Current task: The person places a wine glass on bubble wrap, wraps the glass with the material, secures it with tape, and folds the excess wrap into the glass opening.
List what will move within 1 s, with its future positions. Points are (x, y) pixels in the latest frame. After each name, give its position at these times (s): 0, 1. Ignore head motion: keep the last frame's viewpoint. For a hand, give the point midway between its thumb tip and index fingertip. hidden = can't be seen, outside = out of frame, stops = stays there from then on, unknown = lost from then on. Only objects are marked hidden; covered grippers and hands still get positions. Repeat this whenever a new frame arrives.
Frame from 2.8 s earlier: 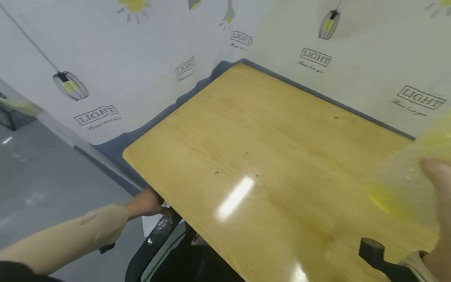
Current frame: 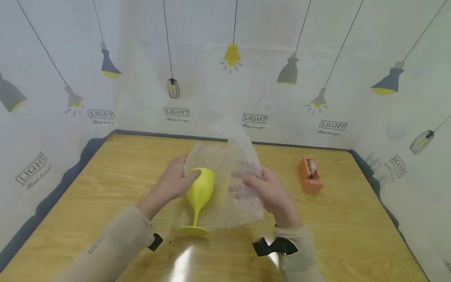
yellow plastic wine glass: (199, 197) (100, 121)
clear bubble wrap sheet: (227, 182) (217, 185)
left hand: (196, 160) (106, 113)
right hand: (241, 171) (250, 204)

